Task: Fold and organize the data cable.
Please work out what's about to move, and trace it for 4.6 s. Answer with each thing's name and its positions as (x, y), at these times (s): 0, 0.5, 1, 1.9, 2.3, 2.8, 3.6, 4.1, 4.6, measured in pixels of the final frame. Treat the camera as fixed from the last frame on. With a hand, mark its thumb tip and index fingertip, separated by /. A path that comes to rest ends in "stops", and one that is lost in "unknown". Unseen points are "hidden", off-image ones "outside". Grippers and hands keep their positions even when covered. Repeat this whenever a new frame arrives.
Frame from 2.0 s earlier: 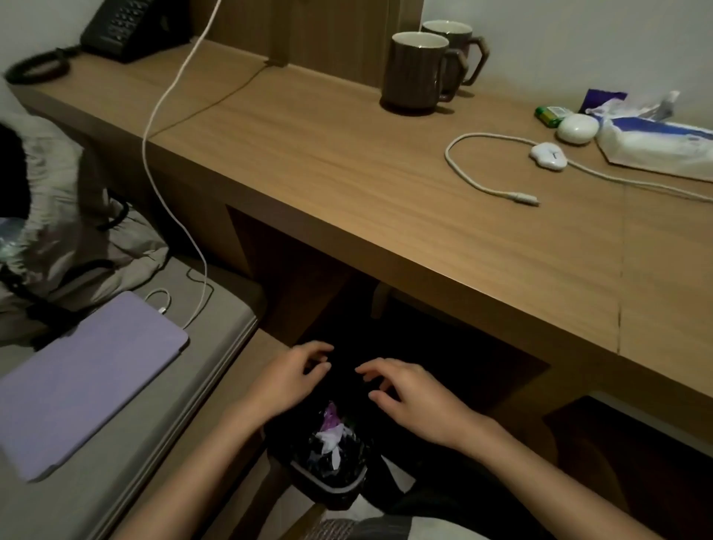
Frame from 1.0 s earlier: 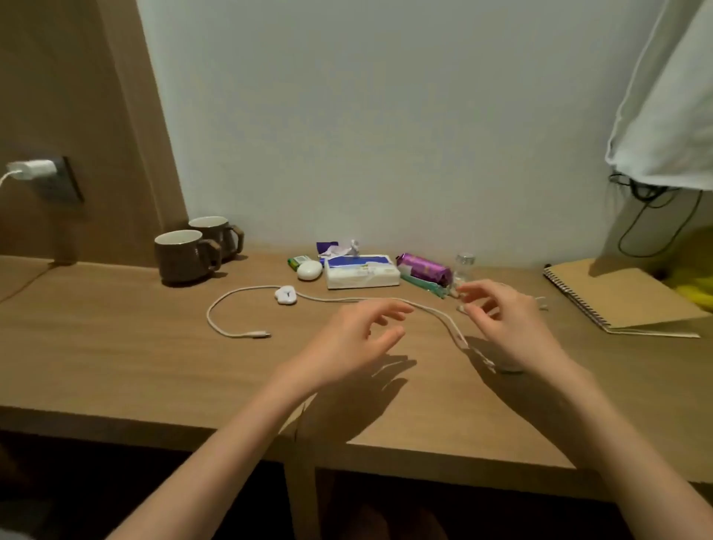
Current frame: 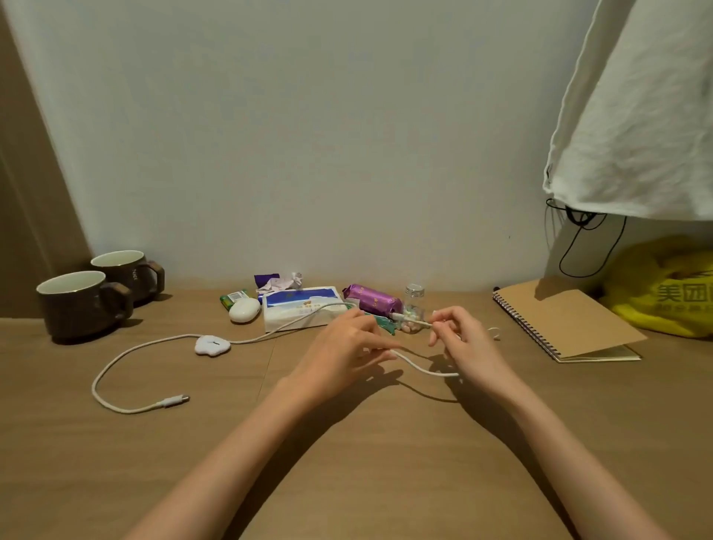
white data cable: (301, 320) (320, 312) (344, 322) (339, 318) (344, 325) (342, 279) (369, 311) (382, 308) (377, 309)
left hand: (398, 355)/(403, 338) (347, 317)/(352, 292) (331, 329)/(339, 314) (337, 320)/(350, 306) (337, 340)/(342, 327) (317, 282)/(325, 274) (372, 321)/(376, 315) (370, 322)/(366, 305) (370, 309)/(390, 326)
right hand: (434, 321)/(427, 322) (373, 305)/(369, 307) (358, 325)/(354, 327) (365, 335)/(354, 337) (351, 333)/(342, 343) (383, 292)/(373, 300) (373, 298)/(364, 303) (394, 288)/(385, 290) (386, 288)/(376, 286)

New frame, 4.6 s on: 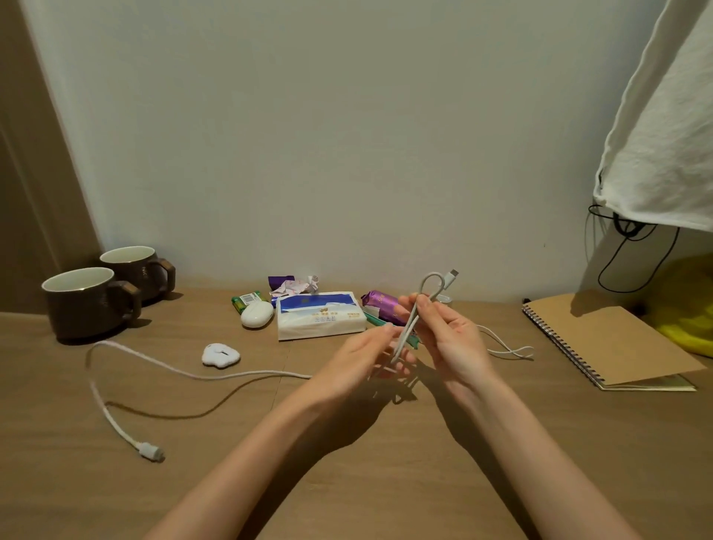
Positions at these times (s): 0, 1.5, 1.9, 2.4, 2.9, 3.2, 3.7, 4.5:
white data cable: (408, 328) (430, 323) (437, 359) (389, 348) (379, 337) (379, 333) (372, 351) (423, 300)
left hand: (397, 324)/(417, 343) (403, 358)/(407, 374) (361, 331)/(365, 338) (374, 328)/(377, 319) (361, 312)/(361, 305) (364, 318)/(364, 310) (372, 328)/(379, 312) (376, 330)/(379, 338)
right hand: (415, 301)/(404, 298) (440, 296)/(418, 304) (445, 295)/(430, 303) (390, 328)/(374, 336) (379, 326)/(361, 339) (365, 340)/(368, 356) (368, 361)/(372, 388) (414, 307)/(401, 322)

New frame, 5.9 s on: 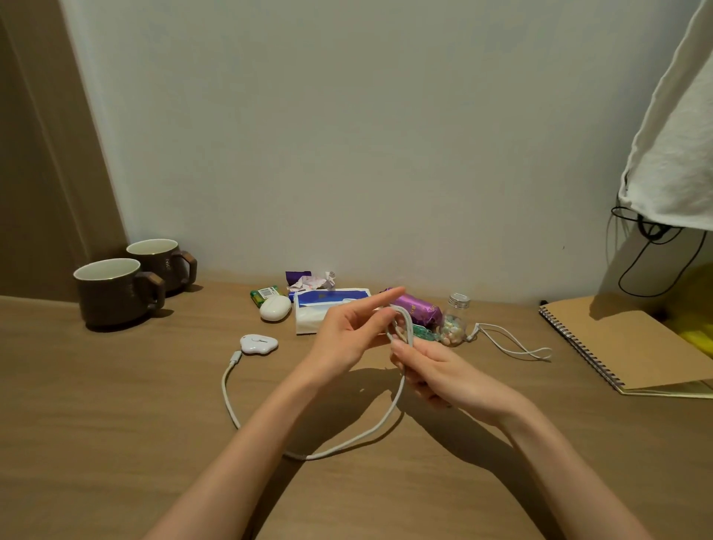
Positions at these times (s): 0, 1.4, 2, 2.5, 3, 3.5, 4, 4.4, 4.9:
white data cable: (408, 334) (413, 341) (466, 316) (418, 338) (419, 332) (405, 322) (396, 327) (420, 296) (425, 318)
left hand: (393, 310)/(404, 286) (387, 292)/(387, 262) (421, 359)/(424, 362) (410, 331)/(414, 319) (397, 319)/(399, 306) (379, 305)/(376, 294) (373, 290)/(381, 283) (366, 299)/(374, 288) (402, 330)/(409, 312)
right hand: (390, 340)/(400, 368) (402, 319)/(390, 328) (468, 289)/(449, 294) (409, 323)/(393, 325) (411, 321)/(393, 325) (407, 327)/(385, 340) (402, 332)/(375, 342) (422, 305)/(404, 313) (418, 312)/(404, 313)

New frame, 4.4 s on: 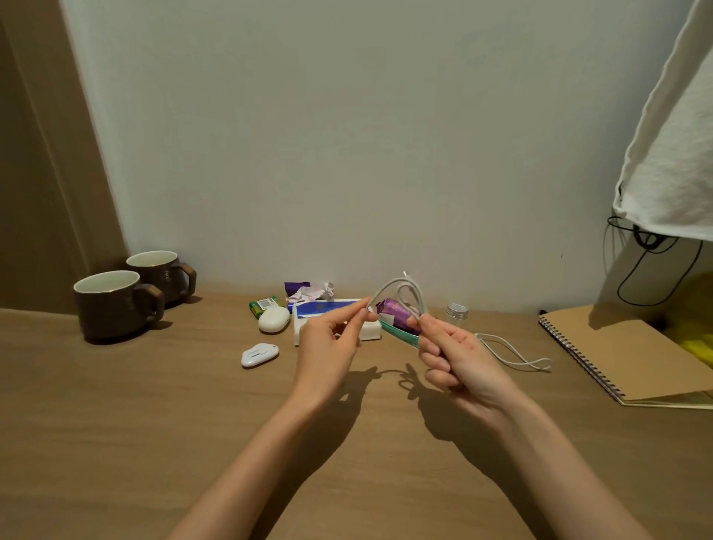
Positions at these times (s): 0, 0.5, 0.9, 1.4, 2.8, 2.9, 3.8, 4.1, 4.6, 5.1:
white data cable: (417, 308) (422, 330) (415, 343) (440, 348) (411, 353) (412, 354) (402, 340) (400, 342) (387, 318) (410, 352)
thin white string: (511, 353) (511, 353) (511, 353) (511, 353) (511, 353) (511, 353) (494, 345) (491, 345) (478, 331) (455, 332)
left hand: (364, 311)/(372, 300) (400, 343)/(407, 324) (408, 356)/(414, 341) (390, 323)/(398, 283) (403, 357)/(405, 345) (405, 359)/(411, 360) (398, 347)/(403, 356) (393, 350)/(397, 361) (381, 328)/(384, 343) (400, 348)/(403, 343)
right hand: (419, 317)/(401, 325) (415, 324)/(401, 325) (407, 330)/(392, 339) (425, 332)/(413, 350) (413, 352)/(413, 356) (412, 354)/(413, 353) (506, 349)/(508, 344) (504, 354)/(507, 359) (487, 299)/(488, 297) (467, 310)/(453, 313)

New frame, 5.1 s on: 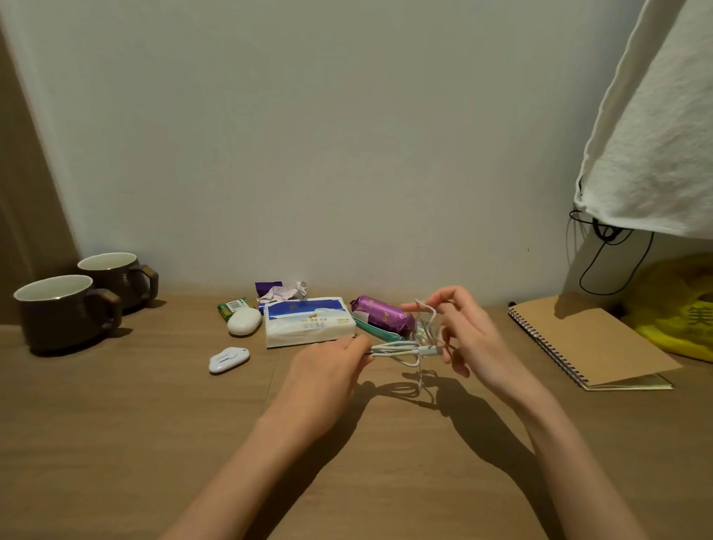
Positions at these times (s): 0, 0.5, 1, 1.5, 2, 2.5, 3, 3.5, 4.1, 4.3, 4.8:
white data cable: (384, 350) (379, 337) (351, 307) (350, 317) (308, 312) (312, 315) (347, 328) (292, 307) (274, 305) (302, 310) (398, 375)
thin white string: (427, 328) (398, 340) (372, 327) (377, 331) (358, 322) (360, 322) (312, 340) (359, 312) (331, 329) (337, 337) (396, 338)
left hand: (374, 346)/(377, 340) (375, 343)/(376, 352) (354, 313)/(362, 331) (343, 321)/(360, 329) (312, 313)/(323, 321) (328, 320)/(329, 327) (378, 334)/(382, 340) (311, 303)/(319, 319) (285, 301)/(284, 331) (303, 315)/(298, 328) (397, 380)/(413, 378)
right hand: (439, 305)/(426, 308) (395, 357)/(402, 310) (389, 333)/(389, 323) (407, 340)/(398, 320) (404, 334)/(392, 339) (412, 323)/(402, 313) (379, 338)/(373, 328) (423, 311)/(417, 309) (388, 340)/(383, 342) (374, 336)/(370, 336) (414, 306)/(408, 304)

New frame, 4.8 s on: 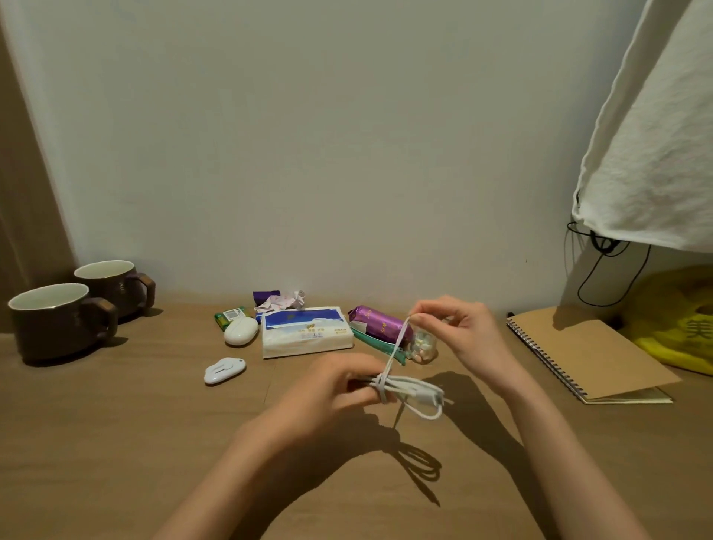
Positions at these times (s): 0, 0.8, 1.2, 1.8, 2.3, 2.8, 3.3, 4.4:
white data cable: (396, 389) (342, 348) (392, 372) (351, 326) (353, 332) (349, 335) (357, 341) (356, 343)
thin white string: (393, 352) (337, 359) (387, 354) (353, 337) (353, 333) (349, 332) (357, 334) (358, 340)
left hand: (394, 394)/(410, 392) (329, 346)/(332, 340) (392, 377)/(405, 372) (356, 332)/(356, 318) (363, 333)/(366, 323) (360, 326)/(363, 317) (366, 332)/(379, 330) (364, 338)/(373, 341)
right hand: (411, 318)/(405, 316) (349, 371)/(348, 368) (404, 334)/(395, 327) (368, 357)/(364, 336) (369, 340)/(363, 325) (360, 346)/(361, 319) (365, 343)/(365, 324) (369, 348)/(369, 331)

